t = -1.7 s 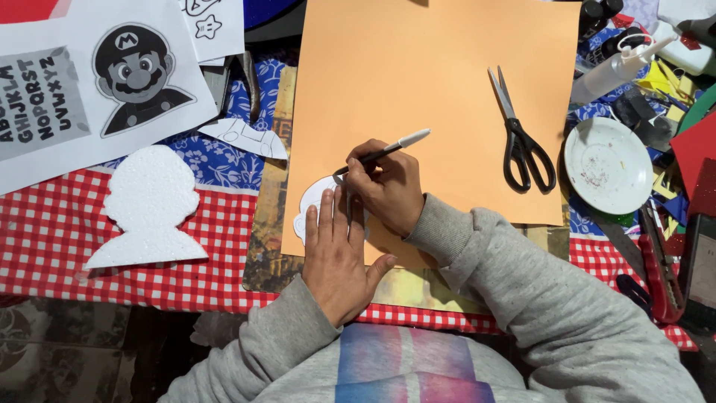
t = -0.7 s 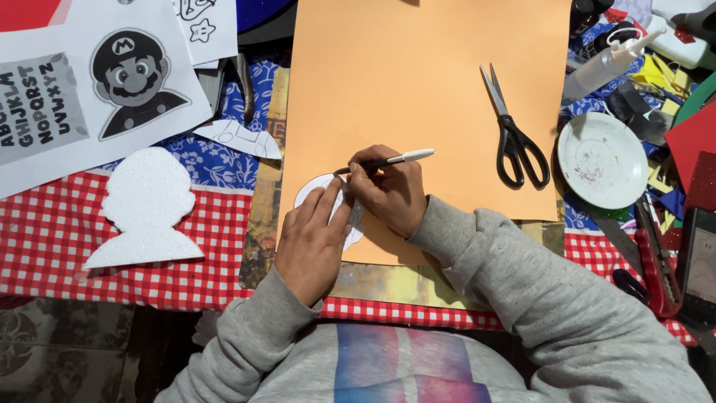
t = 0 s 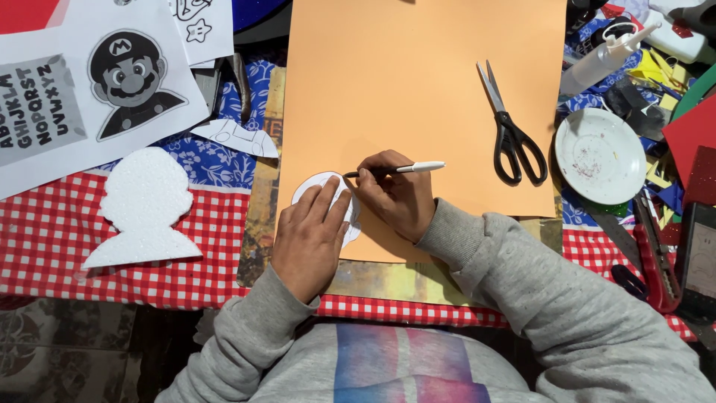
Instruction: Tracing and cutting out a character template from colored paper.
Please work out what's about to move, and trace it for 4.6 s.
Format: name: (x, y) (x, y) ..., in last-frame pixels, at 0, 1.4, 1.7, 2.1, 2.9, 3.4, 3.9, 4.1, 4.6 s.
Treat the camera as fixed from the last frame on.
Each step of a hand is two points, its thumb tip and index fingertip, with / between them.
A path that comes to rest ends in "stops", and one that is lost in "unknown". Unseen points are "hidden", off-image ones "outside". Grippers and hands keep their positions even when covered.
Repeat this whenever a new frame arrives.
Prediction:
black pen with white cap: (393, 170) (409, 211) (411, 218) (409, 223) (409, 212) (411, 204) stops
right hand: (360, 174)/(364, 172) (378, 211)/(379, 206) (378, 216)/(378, 209) (376, 221)/(377, 209) (377, 219)/(376, 214) (379, 212)/(377, 208) stops

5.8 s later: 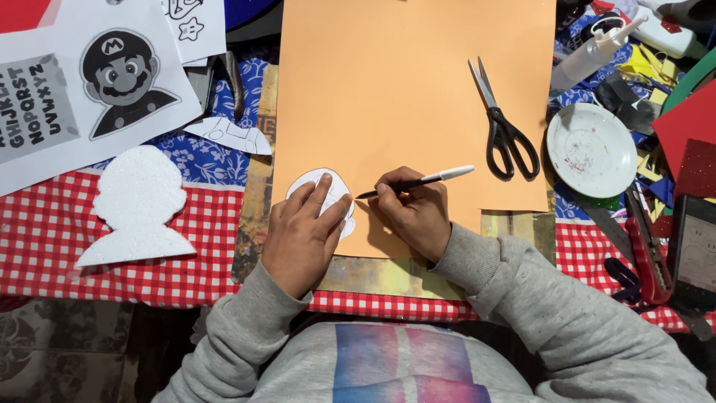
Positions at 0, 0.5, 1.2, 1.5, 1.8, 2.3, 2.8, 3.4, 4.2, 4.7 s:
black pen with white cap: (413, 184) (410, 185) (415, 204) (413, 204) (411, 207) (414, 210) (411, 209) (414, 214) (404, 223) (404, 221)
left hand: (344, 224)/(349, 196) (344, 224)/(348, 198) (337, 231)/(349, 194) (332, 233)/(352, 194) stops
right hand: (381, 186)/(378, 190) (378, 190)/(377, 193) (384, 214)/(379, 209) (380, 215)/(377, 209) (378, 217)/(376, 210) (383, 220)/(379, 216) (380, 218)/(376, 213) (384, 220)/(380, 216) (374, 236)/(368, 229) (374, 234)/(370, 229)

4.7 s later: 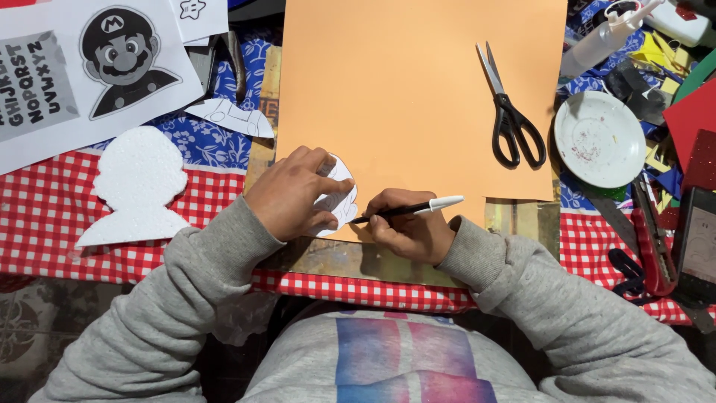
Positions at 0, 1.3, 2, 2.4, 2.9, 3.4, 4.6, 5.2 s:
black pen with white cap: (405, 210) (416, 234) (387, 229) (378, 240) (378, 240) (383, 232) (395, 214) (413, 196)
left hand: (334, 227)/(352, 187) (332, 230)/(351, 189) (321, 232)/(353, 188) (323, 232)/(355, 188) (321, 232)/(356, 188) (320, 234)/(355, 188) (319, 238)/(354, 190) (319, 240)/(353, 192)
right hand: (375, 223)/(371, 219) (386, 220)/(371, 211) (356, 244)/(345, 236) (350, 253)/(338, 238) (350, 251)/(337, 239) (353, 247)/(344, 238) (367, 233)/(358, 227) (378, 217)/(376, 213)

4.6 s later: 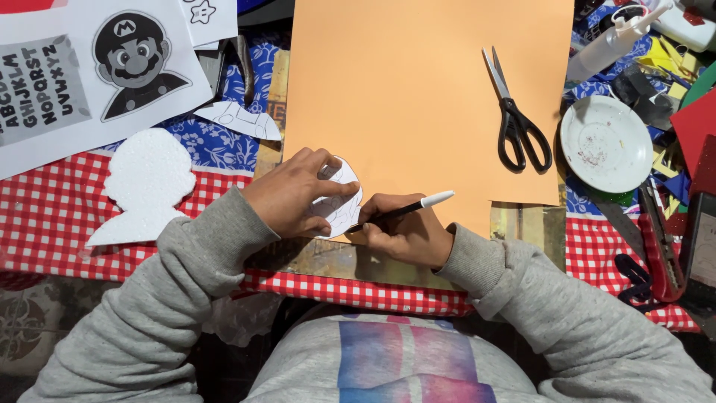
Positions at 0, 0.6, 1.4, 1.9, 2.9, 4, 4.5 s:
black pen with white cap: (399, 213) (418, 195) (417, 197) (389, 217) (377, 221) (334, 189) (332, 188)
left hand: (324, 235)/(359, 189) (323, 237)/(358, 190) (323, 237)/(357, 190) (327, 229)/(358, 183) (399, 271)/(363, 245) (401, 258)/(369, 255) (401, 258)/(368, 253)
right hand: (371, 231)/(362, 225) (383, 216)/(381, 212) (383, 218)/(378, 212) (374, 211)/(365, 200) (359, 226)/(352, 200) (325, 227)/(326, 227) (323, 227)/(325, 226)

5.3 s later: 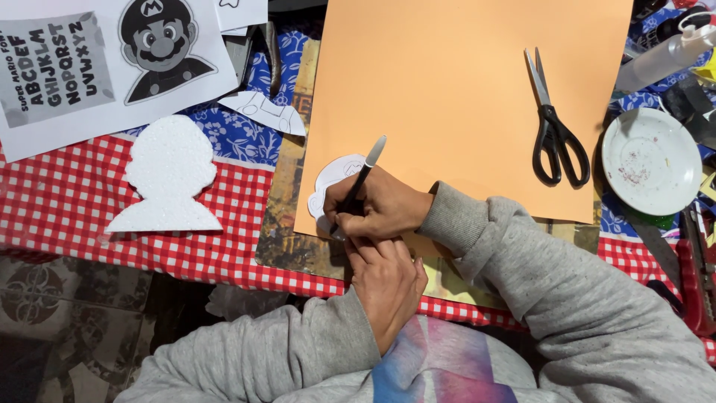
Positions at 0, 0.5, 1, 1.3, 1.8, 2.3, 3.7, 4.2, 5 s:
black pen with white cap: (358, 186) (357, 185) (355, 183) (357, 181) (367, 160) (362, 162) (345, 169) (346, 172) (350, 167)
left hand: (418, 260)/(386, 252) (417, 261)/(384, 253) (418, 261)/(382, 251) (418, 261)/(380, 250) (394, 253)/(375, 249) (364, 252)/(356, 241) (369, 254)/(359, 232) (372, 253)/(362, 240) (373, 253)/(362, 242)
right hand: (344, 222)/(342, 219) (342, 220)/(337, 219) (335, 215)/(325, 212) (333, 212)/(325, 208) (337, 189)/(334, 190) (333, 194)/(328, 194) (331, 207)/(327, 204) (330, 209)/(324, 205) (324, 195)/(321, 189)

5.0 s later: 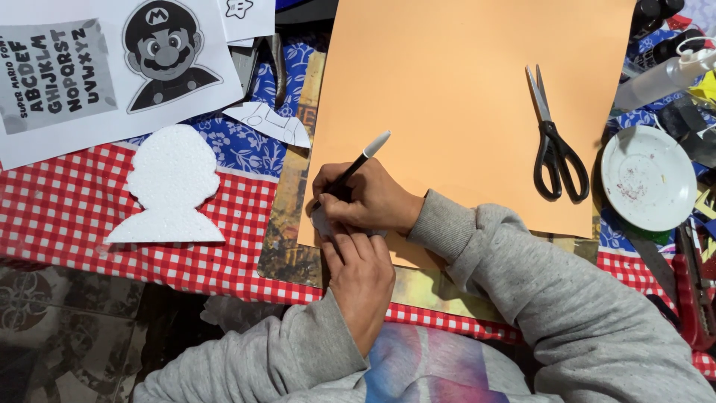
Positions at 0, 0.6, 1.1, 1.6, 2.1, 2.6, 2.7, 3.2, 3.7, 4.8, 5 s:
black pen with white cap: (350, 171) (352, 171) (354, 168) (357, 166) (369, 168) (374, 177) (370, 177) (368, 180) (379, 179) (446, 153) (456, 154)
white paper Mario face template: (348, 209) (348, 209) (348, 209) (348, 209) (348, 209) (348, 209) (348, 209) (348, 209) (348, 209) (429, 223) (439, 214)
left hand: (373, 257)/(362, 246) (366, 253)/(357, 246) (360, 251)/(351, 227) (359, 251)/(352, 227) (357, 248)/(347, 226) (363, 249)/(354, 224) (362, 249)/(352, 225) (361, 249)/(352, 226) (355, 247)/(345, 221) (416, 316)/(425, 292) (436, 324)/(449, 296)
right hand: (325, 200)/(321, 194) (325, 199)/(322, 193) (326, 197)/(324, 193) (329, 193)/(328, 191) (348, 150)/(342, 133) (338, 189)/(335, 192) (336, 191)/(334, 196) (335, 193)/(332, 196) (367, 178)/(362, 165) (418, 173)/(428, 149) (428, 177)/(440, 155)

